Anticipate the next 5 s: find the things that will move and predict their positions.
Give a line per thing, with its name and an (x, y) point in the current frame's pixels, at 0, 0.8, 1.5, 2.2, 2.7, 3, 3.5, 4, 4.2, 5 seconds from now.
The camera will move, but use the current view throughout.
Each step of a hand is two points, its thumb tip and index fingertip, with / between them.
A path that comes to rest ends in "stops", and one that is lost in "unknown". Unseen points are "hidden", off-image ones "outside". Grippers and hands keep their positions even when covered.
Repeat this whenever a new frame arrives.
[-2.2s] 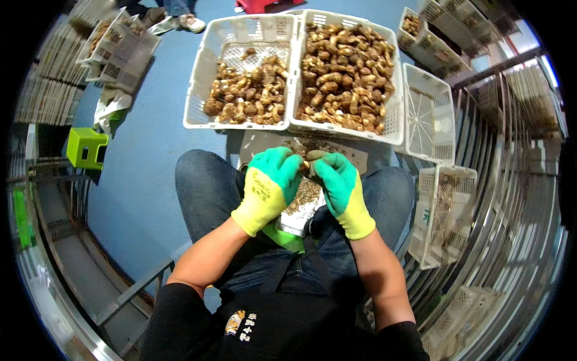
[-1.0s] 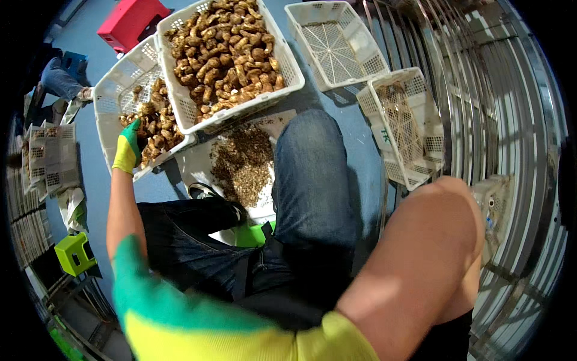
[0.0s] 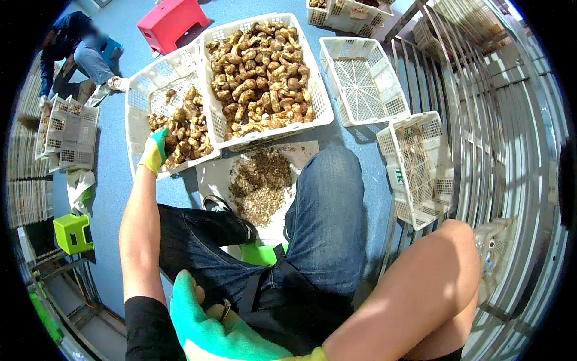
long-stemmed brown matsutake mushroom: hidden hidden hidden (219, 164) (228, 185) (232, 188) stops
left hand: (168, 125)/(169, 127) (180, 111)/(180, 125) (242, 101)/(237, 95) (213, 176)/(209, 159) (231, 195)/(226, 178) (237, 200)/(230, 182) (239, 200)/(231, 185) (237, 200)/(229, 185) (237, 199)/(229, 183) (239, 197)/(235, 185)
right hand: (207, 300)/(209, 294) (244, 222)/(244, 217) (249, 197)/(250, 198) (243, 146)/(235, 143) (250, 176)/(249, 174) (246, 180)/(247, 178) (247, 177)/(248, 177) (246, 181)/(248, 181) (248, 175)/(247, 174) (247, 175)/(247, 174)

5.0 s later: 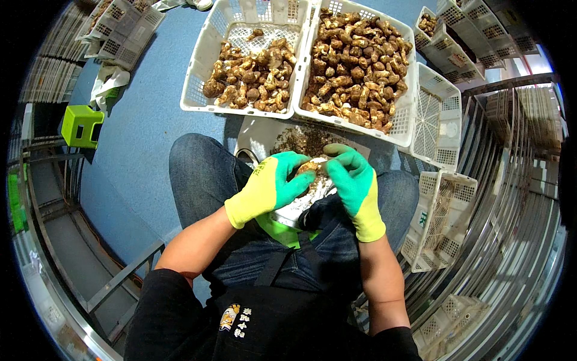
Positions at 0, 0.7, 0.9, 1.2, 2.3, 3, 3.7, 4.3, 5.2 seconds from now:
long-stemmed brown matsutake mushroom: (308, 169) (307, 172) (307, 172) (304, 188) (301, 188) (303, 183) (302, 179) (306, 178) (306, 175)
left hand: (312, 178)/(308, 163) (311, 180)/(308, 163) (311, 179)/(309, 168) (312, 180)/(313, 179) (305, 174)/(310, 177) (305, 172)/(310, 175) (304, 172)/(308, 171) (304, 175)/(309, 172) (302, 170)/(308, 168)

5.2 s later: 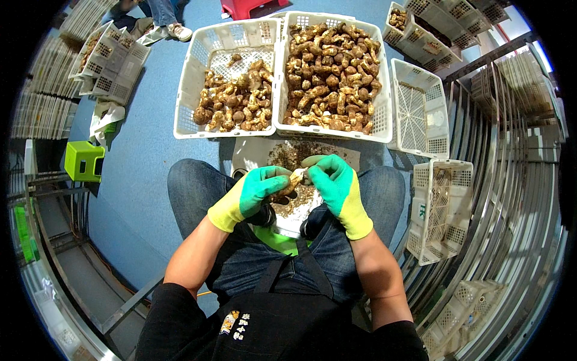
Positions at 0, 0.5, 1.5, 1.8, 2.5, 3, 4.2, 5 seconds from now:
left hand: (284, 179)/(292, 177) (284, 180)/(291, 178) (287, 182)/(292, 179) (292, 186)/(293, 181) (282, 178)/(293, 175) (283, 174)/(293, 177) (318, 97)/(316, 82) (289, 167)/(281, 136)
right hand: (310, 173)/(308, 171) (309, 175)/(308, 175) (311, 173)/(307, 168) (310, 171)/(307, 167) (318, 166)/(314, 166) (312, 170)/(309, 165) (292, 196)/(294, 191) (320, 172)/(316, 167)

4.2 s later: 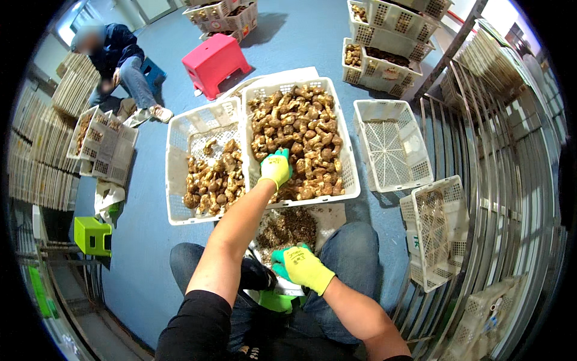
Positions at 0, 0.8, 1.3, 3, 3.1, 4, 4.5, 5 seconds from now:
stubby brown matsutake mushroom: hidden (254, 239) (253, 253) (258, 254) (257, 254) (264, 256) stops
left hand: (289, 167)/(285, 152) (257, 250)/(248, 223) (258, 258)/(255, 241) (263, 264)/(258, 244) (263, 264)/(258, 244) (260, 257)/(264, 251) stops
right hand: (275, 266)/(276, 261) (283, 249)/(280, 245) (275, 255)/(274, 251) (282, 249)/(281, 248) (284, 248)/(283, 248) (278, 254)/(276, 251) stops

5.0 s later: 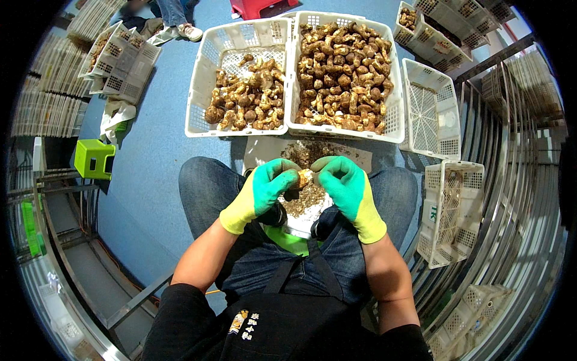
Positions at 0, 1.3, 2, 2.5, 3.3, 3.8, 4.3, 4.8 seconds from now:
left hand: (295, 174)/(299, 173) (298, 181)/(300, 174) (290, 166)/(299, 167) (285, 160)/(303, 173) (283, 159)/(303, 173) stops

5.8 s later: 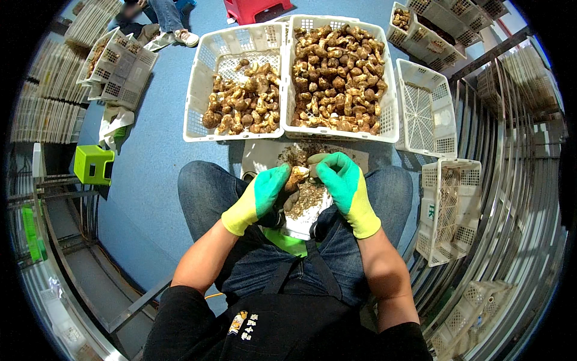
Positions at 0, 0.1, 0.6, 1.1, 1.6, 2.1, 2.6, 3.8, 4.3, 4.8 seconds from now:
left hand: (286, 163)/(302, 179) (286, 164)/(302, 180) (288, 173)/(297, 167) (290, 177)/(296, 164) (291, 177)/(297, 165) (294, 179)/(298, 163) (293, 177)/(299, 165) (295, 182)/(298, 166) (298, 191)/(297, 163) (262, 120)/(252, 119)
right hand: (315, 168)/(312, 165) (313, 171)/(310, 168) (324, 170)/(321, 169) (317, 175)/(313, 168) (316, 174)/(313, 169) (317, 173)/(314, 167) (316, 174)/(313, 168) (323, 170)/(320, 165) (323, 170)/(321, 166) (303, 183)/(309, 178)

